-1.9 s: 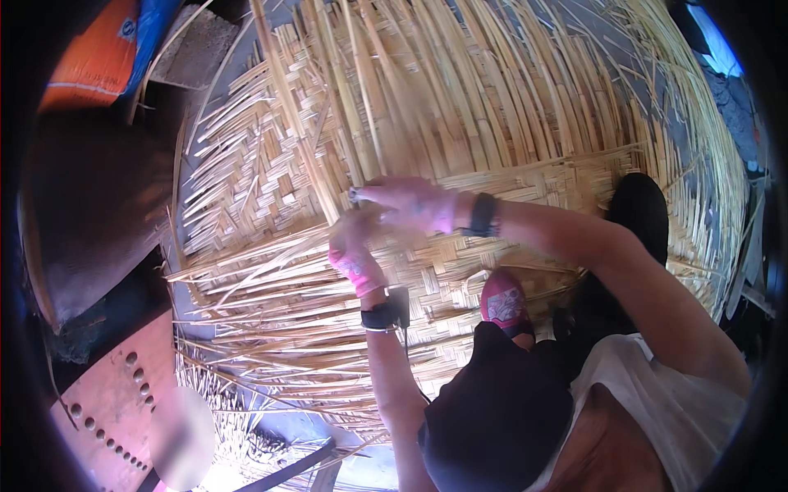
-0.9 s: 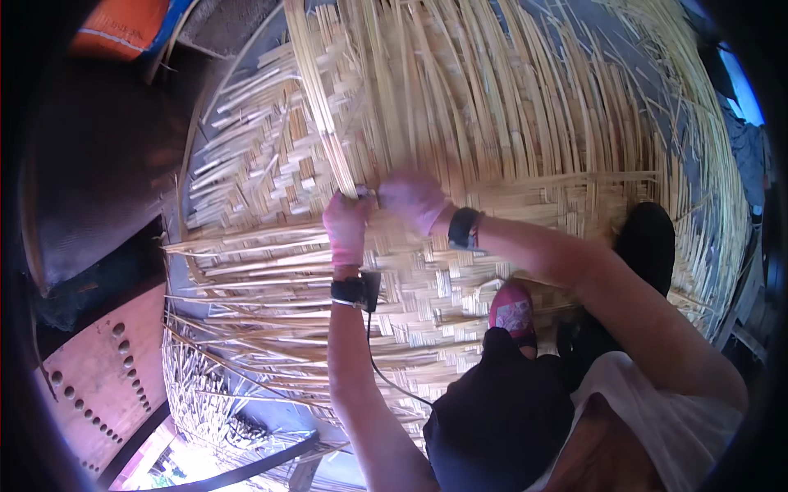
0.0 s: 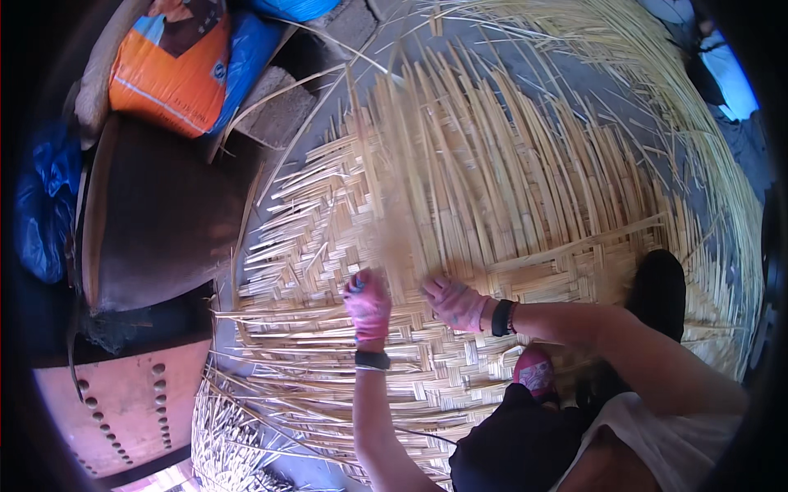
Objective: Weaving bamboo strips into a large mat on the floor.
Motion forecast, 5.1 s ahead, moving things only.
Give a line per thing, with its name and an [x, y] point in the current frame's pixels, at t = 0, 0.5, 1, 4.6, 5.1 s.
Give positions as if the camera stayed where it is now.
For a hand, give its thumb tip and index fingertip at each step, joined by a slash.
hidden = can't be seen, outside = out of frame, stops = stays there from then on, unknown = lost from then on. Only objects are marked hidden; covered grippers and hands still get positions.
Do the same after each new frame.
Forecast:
left hand: [389, 281]/[385, 272] [441, 297]/[426, 273] [556, 347]/[558, 336] unknown
right hand: [437, 302]/[435, 297] [611, 252]/[607, 250] [710, 219]/[708, 226] [673, 359]/[672, 356] [613, 481]/[610, 482]

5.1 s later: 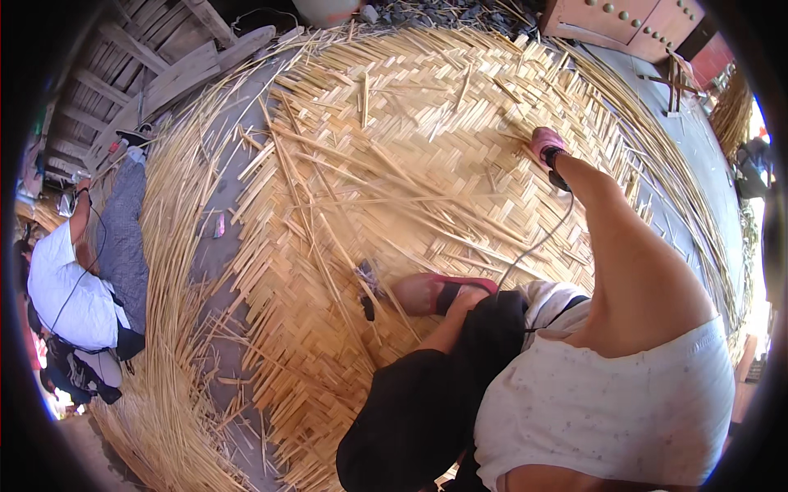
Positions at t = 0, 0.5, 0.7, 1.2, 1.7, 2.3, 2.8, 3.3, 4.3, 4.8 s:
short wide bamboo strip: [517, 133] [245, 210] [266, 416] outside outside [445, 490] outside outside outside outside
right hand: [528, 137]/[530, 136] [280, 215]/[276, 215] [284, 414]/[282, 404] outside outside outside outside outside outside outside

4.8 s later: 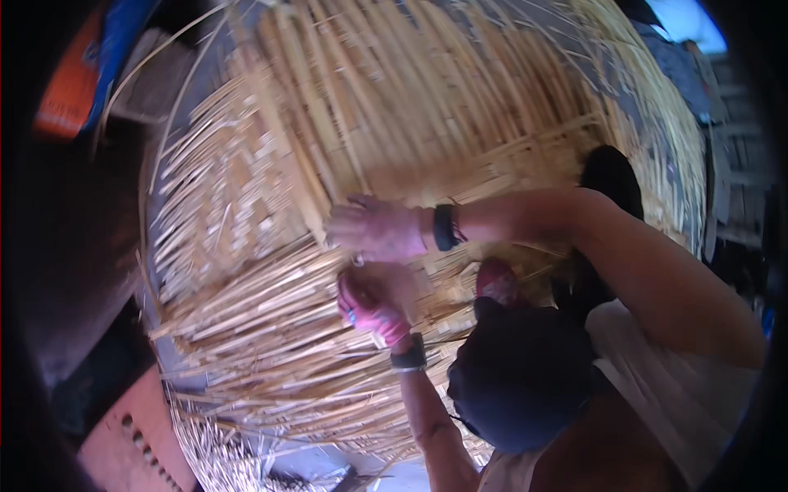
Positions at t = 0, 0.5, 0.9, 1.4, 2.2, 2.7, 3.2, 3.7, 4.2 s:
short wide bamboo strip: [308, 148] [286, 159] stops
left hand: [368, 276]/[350, 271] [470, 175]/[457, 159] [436, 160]/[435, 164] [435, 162]/[431, 164] [444, 160]/[434, 159] [458, 144]/[448, 139] [458, 170]/[448, 156] [484, 197]/[463, 162] [516, 153]/[504, 156]
right hand: [366, 245]/[340, 228] [512, 148]/[503, 150] [465, 114]/[470, 113] [462, 119]/[461, 108] [465, 98]/[451, 97] [496, 90]/[483, 92] [535, 138]/[521, 130] [506, 152]/[509, 149] [545, 154]/[545, 147]

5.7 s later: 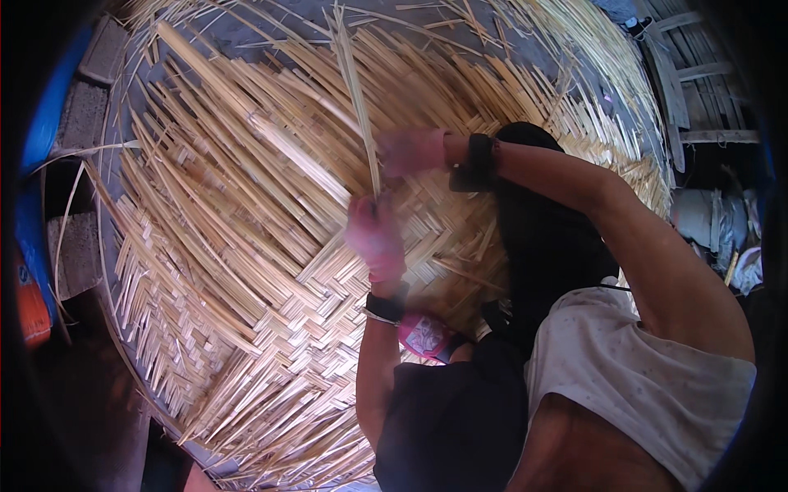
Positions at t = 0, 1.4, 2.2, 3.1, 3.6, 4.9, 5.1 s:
long flat bamboo strip: hidden hidden hidden hidden hidden [471, 153] [460, 141]
left hand: [385, 194]/[379, 206] [394, 214]/[377, 190] [377, 147]/[370, 138] [354, 128]/[347, 128] [434, 262]/[431, 259] [428, 173]/[419, 171] [426, 175]/[419, 174]
right hand: [390, 167]/[389, 160] [413, 167]/[418, 159] [392, 167]/[386, 155] [385, 157]/[387, 150] [503, 82]/[490, 76] [431, 115]/[427, 109] [420, 120]/[418, 116]

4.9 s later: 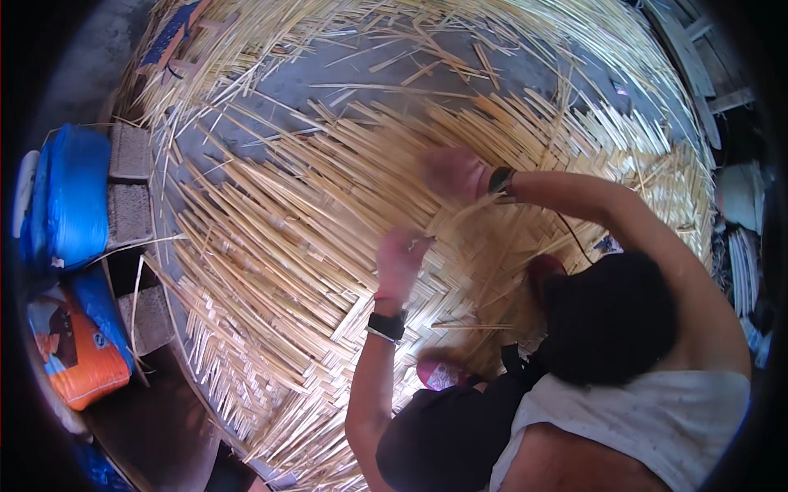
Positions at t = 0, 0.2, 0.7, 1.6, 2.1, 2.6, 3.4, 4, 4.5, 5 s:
left hand: [428, 241]/[421, 239] [428, 243]/[422, 242] [428, 247]/[423, 243] [425, 211]/[420, 213] [413, 216]/[394, 203] [418, 223]/[414, 210] [422, 224]/[414, 227] [426, 230]/[416, 219] [448, 235]/[442, 208] [462, 198]/[458, 188]
right hand: [426, 180]/[422, 172] [417, 186]/[416, 180] [420, 193]/[422, 187] [408, 182]/[390, 185] [371, 247]/[355, 244] [423, 169]/[398, 156] [417, 202]/[409, 196] [472, 168]/[469, 167] [470, 177]/[471, 168] [461, 151]/[461, 138]

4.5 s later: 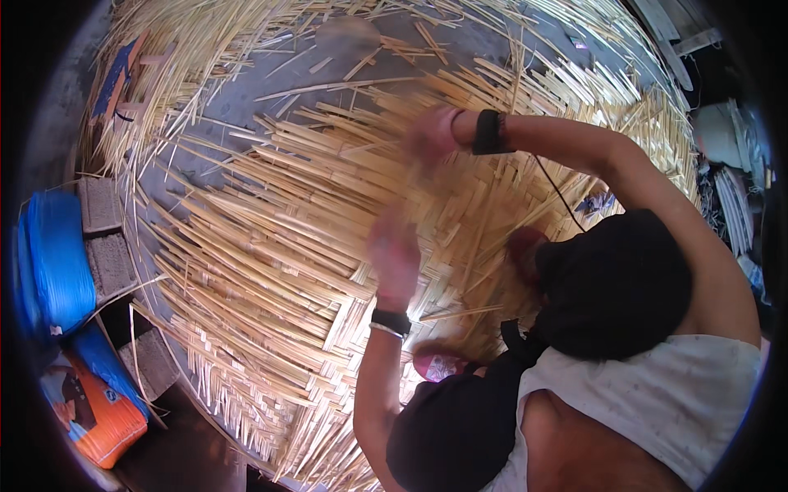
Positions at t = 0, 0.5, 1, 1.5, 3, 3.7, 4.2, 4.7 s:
long slender bamboo strip: hidden hidden hidden hidden [543, 194] [526, 178] [357, 283] [368, 292]
left hand: [414, 226]/[403, 201] [423, 186]/[417, 176] [418, 189]/[413, 181] [414, 187]/[408, 190] [436, 272]/[431, 272] [399, 271]/[400, 260] [328, 325]/[325, 305] [372, 315]/[378, 305]
right hand: [428, 162]/[428, 152] [413, 137]/[412, 124] [406, 151]/[409, 140] [415, 153]/[400, 149] [536, 181]/[532, 194] [517, 224]/[509, 220] [392, 239]/[365, 240] [416, 247]/[413, 246]

